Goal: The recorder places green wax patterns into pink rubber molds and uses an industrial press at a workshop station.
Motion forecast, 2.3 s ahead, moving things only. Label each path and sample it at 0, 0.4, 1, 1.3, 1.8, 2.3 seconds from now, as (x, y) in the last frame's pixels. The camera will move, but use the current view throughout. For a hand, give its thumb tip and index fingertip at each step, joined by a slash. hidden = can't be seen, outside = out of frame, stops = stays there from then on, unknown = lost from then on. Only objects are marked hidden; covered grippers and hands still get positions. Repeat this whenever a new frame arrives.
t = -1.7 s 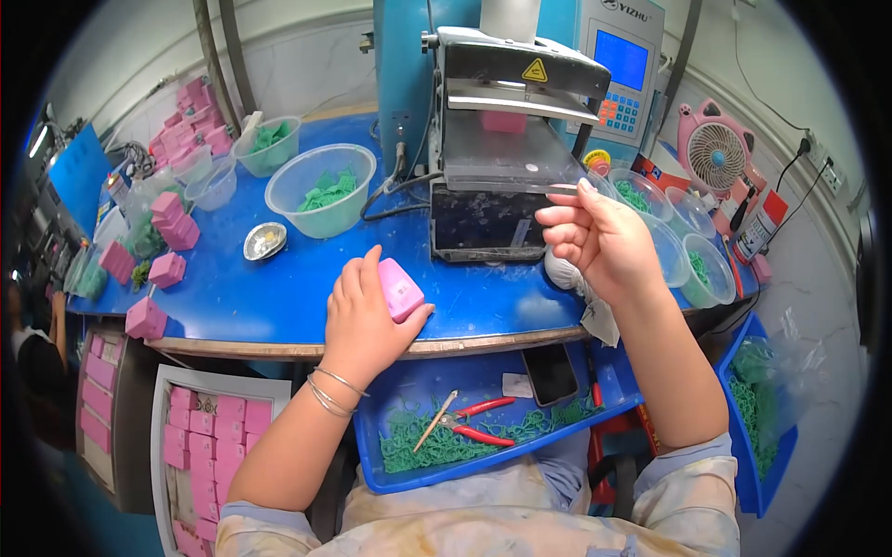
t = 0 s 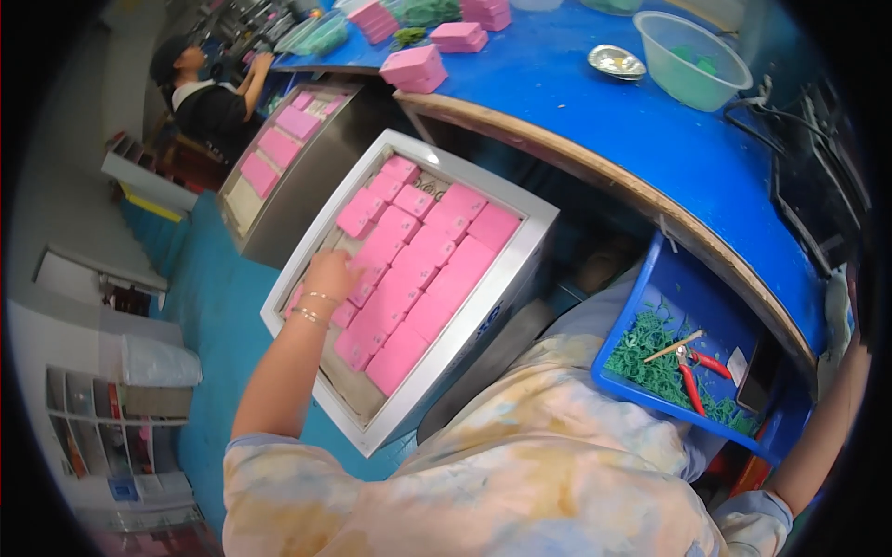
pink rubber mold with holes: (360, 213) (355, 214) (689, 333) (702, 376) (717, 385) (706, 350)
small pink mold insert with yellow tip: hidden hidden hidden hidden (717, 387) (810, 286)
left hand: (368, 273)/(349, 261) (416, 209)/(390, 193) (663, 353)/(695, 313) (682, 414)/(723, 366) (697, 377)/(695, 354) (696, 370)/(702, 311)

